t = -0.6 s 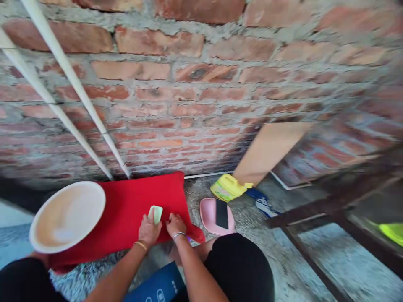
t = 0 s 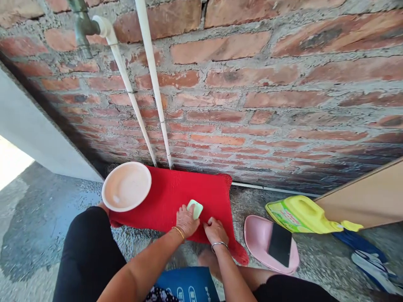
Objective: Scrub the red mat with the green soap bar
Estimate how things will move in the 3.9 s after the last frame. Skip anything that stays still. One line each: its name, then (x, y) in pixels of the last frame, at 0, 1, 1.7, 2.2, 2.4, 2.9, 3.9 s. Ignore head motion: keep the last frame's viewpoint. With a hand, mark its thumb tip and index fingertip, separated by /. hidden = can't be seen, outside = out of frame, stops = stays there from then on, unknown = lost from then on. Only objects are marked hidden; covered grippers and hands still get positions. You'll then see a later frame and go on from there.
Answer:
light green soap bar: (195, 209) (153, 202) (146, 207) (172, 214) (164, 215) (163, 206) (199, 224)
left hand: (196, 218)/(191, 203) (157, 207)/(149, 198) (149, 211)/(142, 203) (175, 225)/(169, 212) (169, 225)/(162, 213) (170, 213)/(164, 204) (196, 231)/(192, 215)
right hand: (205, 221)/(207, 225) (205, 221)/(205, 224) (205, 221)/(205, 223) (204, 220)/(205, 223) (208, 215)/(206, 221) stops

